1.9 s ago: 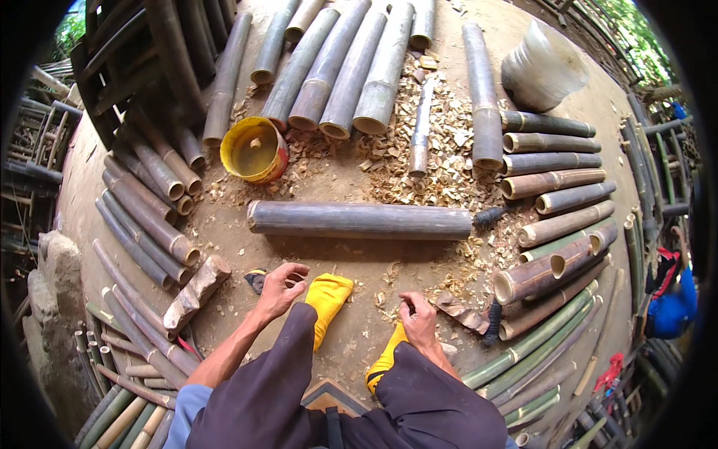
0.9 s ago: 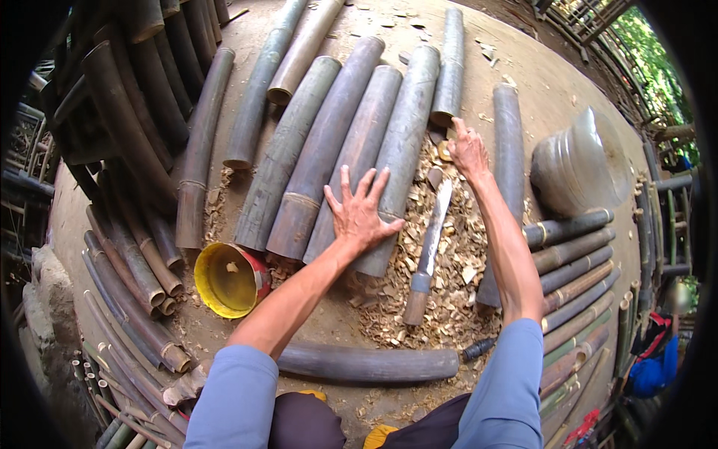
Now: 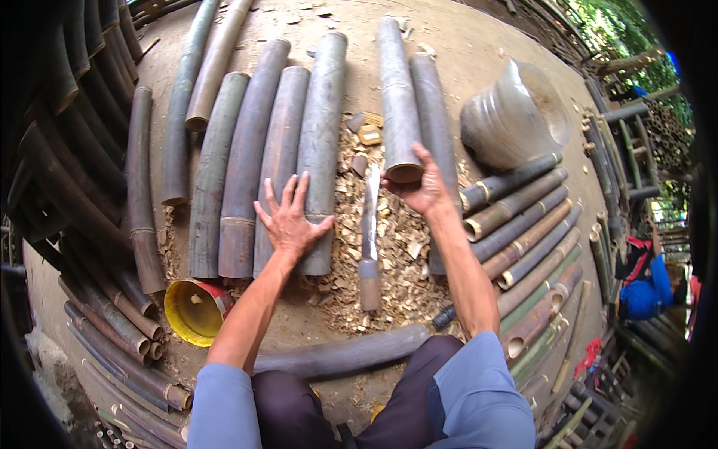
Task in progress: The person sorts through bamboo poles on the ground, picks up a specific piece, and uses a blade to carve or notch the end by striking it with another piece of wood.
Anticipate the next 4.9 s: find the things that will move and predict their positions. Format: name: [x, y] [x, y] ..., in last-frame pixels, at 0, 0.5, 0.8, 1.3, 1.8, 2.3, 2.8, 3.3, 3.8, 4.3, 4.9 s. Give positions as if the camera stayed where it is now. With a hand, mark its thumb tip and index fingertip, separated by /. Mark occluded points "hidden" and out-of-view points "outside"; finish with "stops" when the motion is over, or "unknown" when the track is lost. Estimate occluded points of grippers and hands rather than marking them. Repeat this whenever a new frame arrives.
gray-green thick bamboo tube with a node ring: [397, 99] [380, 227] [373, 268] [388, 355] [340, 356] [315, 390] [286, 373] stops
right hand: [414, 146]/[392, 157] [393, 333]/[376, 322] [373, 370]/[360, 353] [392, 437]/[371, 423] outside outside outside outside [360, 420]/[344, 412] [375, 436]/[358, 427] [372, 425]/[356, 413]

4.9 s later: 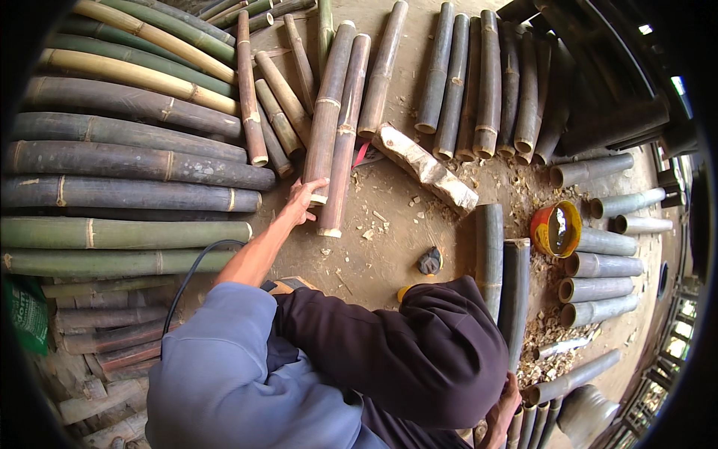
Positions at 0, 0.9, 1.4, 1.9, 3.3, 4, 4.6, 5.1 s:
gray-green thick bamboo tube with a node ring: [488, 269] [488, 269] [488, 269] [488, 269] [470, 305] [467, 308] [469, 304] [469, 302]
left hand: [326, 182]/[309, 177] [337, 186]/[306, 177] [343, 192]/[328, 164] [438, 207]/[443, 190] [490, 254]/[512, 239] [462, 282]/[492, 286] [463, 274]/[494, 276] [464, 268]/[494, 274]
right hand: [494, 385]/[505, 370] [502, 380]/[510, 368] [497, 359]/[512, 343] [466, 330]/[499, 310] [458, 322]/[489, 311] [450, 433]/[460, 427] [378, 396]/[392, 395] [411, 400]/[422, 403]

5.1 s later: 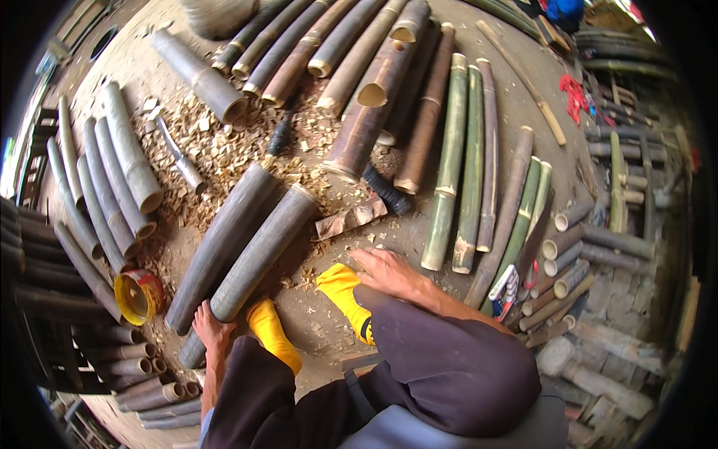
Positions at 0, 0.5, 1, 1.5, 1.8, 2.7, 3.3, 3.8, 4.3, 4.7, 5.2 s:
dark purple-gray thick bamboo tube: [219, 245] [219, 245] [219, 245] [219, 245] [219, 245] [219, 245] [219, 245] [219, 245] [218, 250] [218, 254] [235, 282]
gray-green thick bamboo tube with a node ring: [249, 269] [240, 267] [233, 246] [253, 257] [253, 257] [249, 281] [169, 311] [236, 292] [195, 275] [187, 270] [211, 265]
left hand: [231, 326]/[208, 302] [223, 322]/[198, 299] [213, 308]/[191, 289] [212, 284]/[189, 263] [210, 274]/[194, 246] [269, 282]/[247, 243] [103, 353]/[100, 327] [188, 325]/[194, 318] [150, 326]/[156, 314] [147, 323]/[152, 312] [164, 304]/[169, 296]
right hand: [357, 274]/[353, 251] [331, 160]/[368, 136] [428, 291]/[435, 276] [409, 278]/[413, 261] [356, 255]/[350, 237] [326, 213]/[328, 183] [288, 261]/[261, 222] [297, 200]/[292, 183] [273, 156]/[257, 141] [273, 194]/[248, 183] [312, 228]/[279, 221]

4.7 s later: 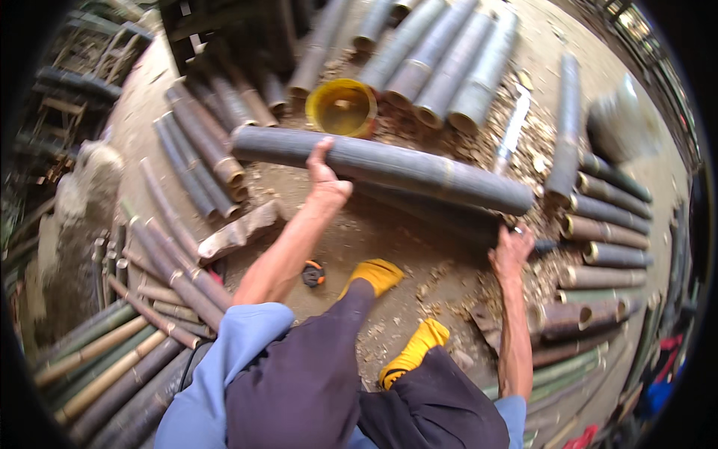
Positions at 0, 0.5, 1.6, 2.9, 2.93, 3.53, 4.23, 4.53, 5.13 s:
dark purple-gray thick bamboo tube: [432, 213] [422, 249] [402, 256] [568, 134] [570, 139] [570, 139] [570, 139] [570, 139] [559, 131]
gray-green thick bamboo tube with a node ring: [387, 166] [397, 191] [412, 198] [412, 198] [412, 198] [398, 221] [491, 186] [512, 111] [518, 98]
left hand: [329, 139]/[335, 138] [359, 158]/[361, 156] [354, 259]/[379, 226] [359, 234]/[358, 217] [361, 230]/[358, 215] [358, 194]/[359, 192] [398, 235]/[400, 225] [376, 225]/[378, 216] [370, 237]/[371, 231]
right hand: [495, 251]/[502, 227] [476, 300]/[484, 274] [469, 309]/[481, 272] [510, 200]/[529, 177] [502, 213]/[520, 187] [460, 272]/[476, 239] [466, 237]/[479, 224] [510, 136]/[533, 133] [522, 171]/[552, 157]

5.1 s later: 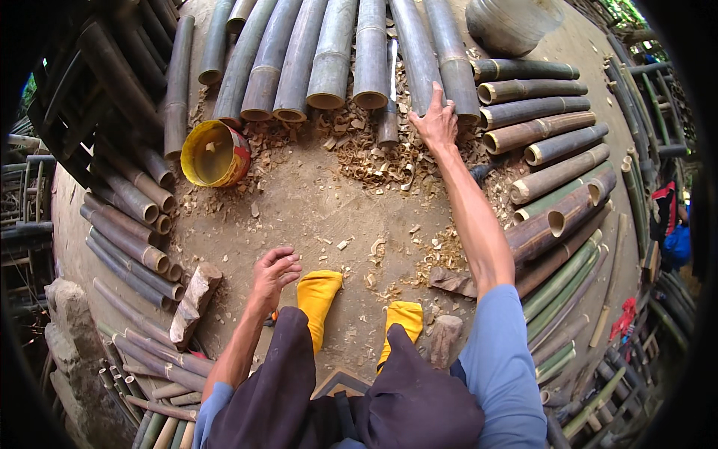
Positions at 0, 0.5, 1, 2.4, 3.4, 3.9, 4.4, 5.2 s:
dark purple-gray thick bamboo tube: [416, 54] [403, 157] [317, 245] [378, 276] [357, 247] [403, 246] [237, 238] [200, 263]
long pale notched wood block: [195, 303] [195, 303] [195, 303] [195, 303] [195, 303] [246, 273] [385, 241] [385, 241]
small brown notched wood block: [453, 283] [453, 283] [459, 288] [351, 212] [354, 209] [354, 209] [364, 204] [376, 197]
left hand: [288, 259]/[290, 251] [328, 233]/[343, 228] [325, 268]/[326, 240] [342, 220]/[343, 189] [258, 257]/[246, 225] [264, 292]/[246, 256] [178, 273]/[189, 210] [158, 308]/[152, 213]
right hand: [410, 113]/[436, 83] [406, 269]/[398, 225] [449, 310]/[474, 285] [365, 270]/[381, 242] [468, 150]/[414, 138] [525, 207]/[483, 180] [371, 262]/[373, 242] [405, 214]/[403, 187]

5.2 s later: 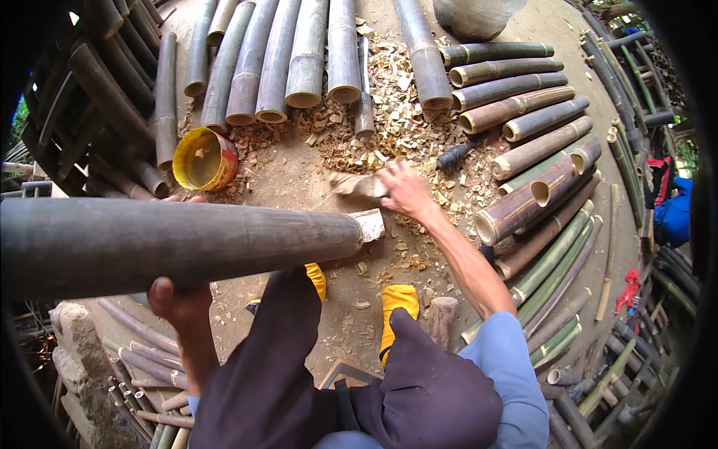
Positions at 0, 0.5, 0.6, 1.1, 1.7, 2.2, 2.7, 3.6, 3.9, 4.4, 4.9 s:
dark purple-gray thick bamboo tube: [185, 241] [201, 250] [209, 247] [219, 264] [237, 254] [229, 256] [226, 257] [234, 243] [277, 213] [519, 156] [398, 230]
machete with gray handle: [365, 88] [365, 88] [362, 86] [389, 227] [364, 214] [365, 210] [374, 196] [504, 90] [517, 101] stops
long pale notched wood block: [366, 226] [366, 226] [366, 226] [366, 226] [366, 226] [366, 226] [366, 226] [366, 226] [366, 226] [366, 226] [322, 218]
small brown notched wood block: [359, 185] [389, 82] stops
left hand: [148, 286]/[143, 206] [159, 277]/[151, 216] [160, 277]/[146, 218] [179, 278]/[157, 237] [187, 265]/[182, 242] [186, 275]/[178, 252] [184, 285]/[174, 259] [146, 252]/[154, 229] [173, 235]/[186, 213] [329, 296]/[337, 277] [314, 242]/[309, 201]
right hand: [388, 199]/[384, 173] [352, 120]/[366, 102] [350, 123]/[360, 99] [391, 263]/[405, 237] [375, 267]/[390, 252] [371, 264]/[386, 252] [369, 264]/[384, 252] [496, 117]/[510, 117] [488, 150]/[495, 141] [503, 192]/[501, 164] [410, 233]/[403, 209]

